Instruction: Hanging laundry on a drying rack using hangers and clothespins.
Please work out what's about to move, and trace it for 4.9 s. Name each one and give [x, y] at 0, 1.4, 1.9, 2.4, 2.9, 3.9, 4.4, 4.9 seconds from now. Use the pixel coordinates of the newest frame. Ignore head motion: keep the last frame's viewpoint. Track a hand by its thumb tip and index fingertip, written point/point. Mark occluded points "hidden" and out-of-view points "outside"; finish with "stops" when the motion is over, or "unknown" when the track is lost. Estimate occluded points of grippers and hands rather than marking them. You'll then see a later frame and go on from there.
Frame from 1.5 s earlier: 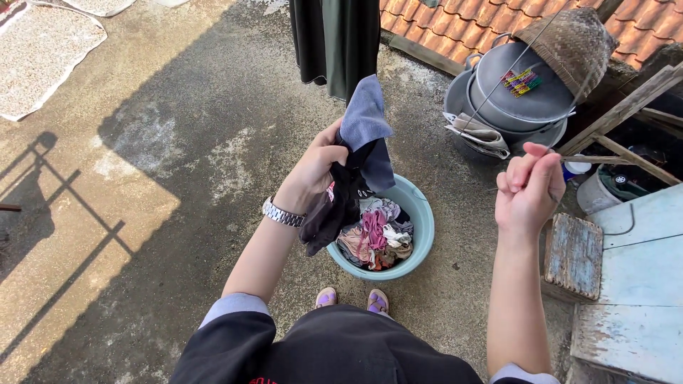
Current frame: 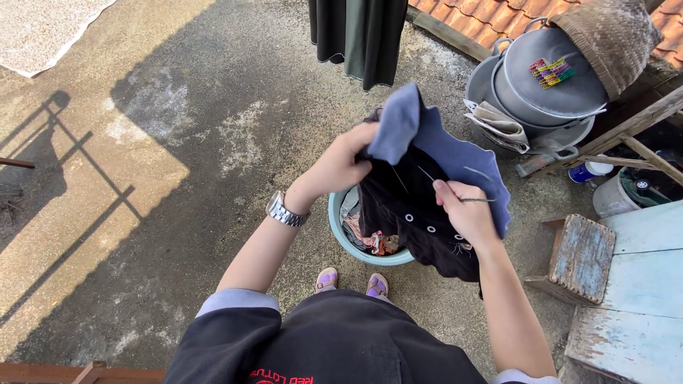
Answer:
black polo shirt with blue collar: [422, 197] [396, 208] [403, 202] [412, 217] [398, 201] [425, 173] [402, 172] [395, 180]
wire clothes hanger: [448, 189] [474, 207] [494, 205] [466, 196] [446, 159] [424, 105] [426, 121] [422, 121]
left hand: [364, 160]/[391, 122] [373, 135]/[343, 128] [336, 159]/[325, 146] [390, 189]/[383, 162] [374, 156]/[355, 146] [373, 138]/[362, 159] [370, 160]/[359, 158] [384, 188]/[384, 170]
right hand: [437, 183]/[440, 205] [458, 206]/[451, 212] [481, 192]/[473, 188] [442, 190]/[437, 187] [538, 188]/[572, 196] [408, 185]/[425, 179] [404, 179]/[425, 165] [399, 173]/[417, 148]

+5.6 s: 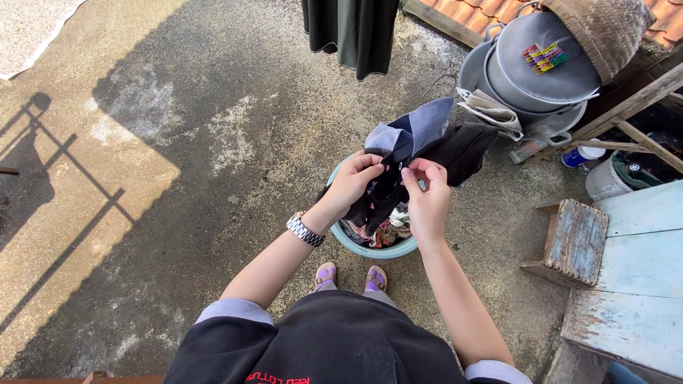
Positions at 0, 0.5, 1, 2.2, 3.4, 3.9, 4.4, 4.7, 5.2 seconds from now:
black polo shirt with blue collar: [403, 165] [405, 166] [389, 194] [372, 208] [382, 206] [396, 211] [377, 192] [329, 178] [183, 203]
wire clothes hanger: [422, 107] [413, 108] hidden [451, 179] [450, 162] [441, 153] [405, 147] [350, 145] [146, 157]
left hand: [383, 167]/[386, 170] [381, 169]/[384, 169] [387, 187]/[383, 178] [375, 188]/[374, 178] [379, 180]/[383, 176] [378, 182]/[385, 187] [347, 171]/[348, 168] [297, 179]/[288, 172] [114, 230]/[99, 225]
right hand: [405, 169]/[407, 164] [395, 174]/[393, 170] [399, 182]/[390, 159] [382, 188]/[391, 187] [392, 186]/[379, 178] [388, 199]/[380, 191] [393, 212]/[394, 207] [386, 151]/[390, 120] [206, 137]/[211, 127]

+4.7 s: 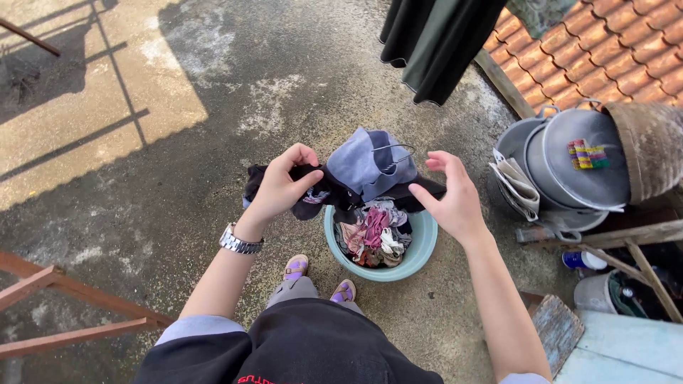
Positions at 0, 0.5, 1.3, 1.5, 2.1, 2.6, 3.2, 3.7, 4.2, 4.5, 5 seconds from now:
black polo shirt with blue collar: [352, 187] [259, 167] [94, 91] [69, 78] [5, 108] outside outside outside outside outside outside
wire clothes hanger: [384, 165] [193, 96] outside outside outside outside outside outside hidden hidden hidden
left hand: [322, 176]/[317, 166] [135, 150]/[124, 140] outside outside outside outside outside outside unknown
right hand: [415, 185]/[431, 158] [254, 101]/[262, 94] outside outside outside outside outside outside unknown

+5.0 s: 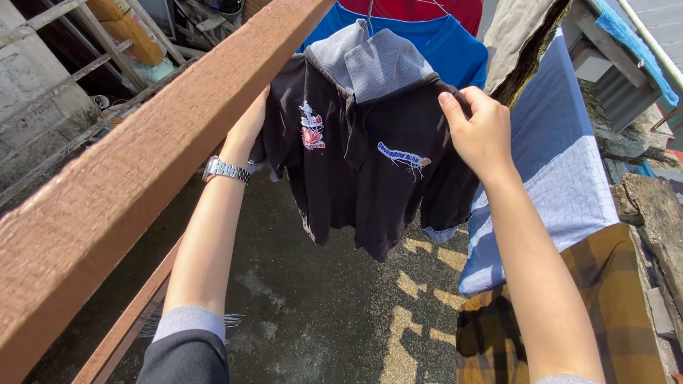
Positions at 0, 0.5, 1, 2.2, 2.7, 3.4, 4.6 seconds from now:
black polo shirt with blue collar: [365, 144] [363, 193] stops
left hand: [265, 84]/[262, 82] [302, 178]/[281, 138] outside/[332, 298] outside unknown
right hand: [441, 94]/[453, 106] [427, 233]/[455, 185] outside/[451, 335] outside outside outside outside

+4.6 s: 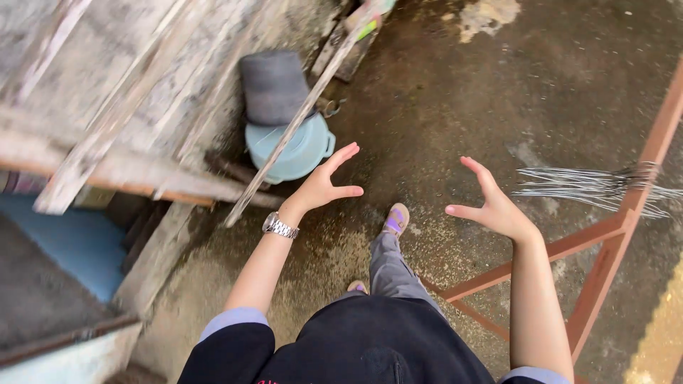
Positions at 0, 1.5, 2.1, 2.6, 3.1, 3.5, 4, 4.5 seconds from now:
wire clothes hanger: hidden [597, 223] [604, 222] [546, 221] [515, 263] [387, 363] outside outside
left hand: [361, 195]/[354, 144] [565, 168]/[570, 173] [555, 175]/[560, 180] [553, 189]/[563, 194] [544, 234]/[559, 245] [444, 344]/[445, 340] outside outside
right hand: [449, 214]/[462, 160] [561, 216]/[557, 220] [566, 222]/[563, 223] [565, 228]/[562, 230] [529, 264]/[524, 265] [389, 375]/[386, 372] outside outside

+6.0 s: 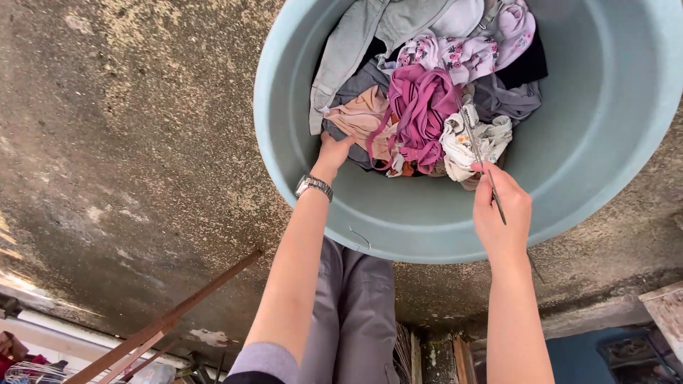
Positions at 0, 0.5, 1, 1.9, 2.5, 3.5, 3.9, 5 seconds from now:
wire clothes hanger: [488, 179] [479, 195] [458, 235] outside hidden hidden hidden hidden
gray drawstring shorts: [352, 112] [356, 126] [385, 178] outside hidden hidden hidden hidden
left hand: [356, 138]/[336, 130] [365, 147]/[343, 138] [397, 252]/[390, 236] outside unknown
right hand: [484, 179]/[479, 163] [475, 185]/[471, 172] [438, 262]/[453, 251] outside unknown

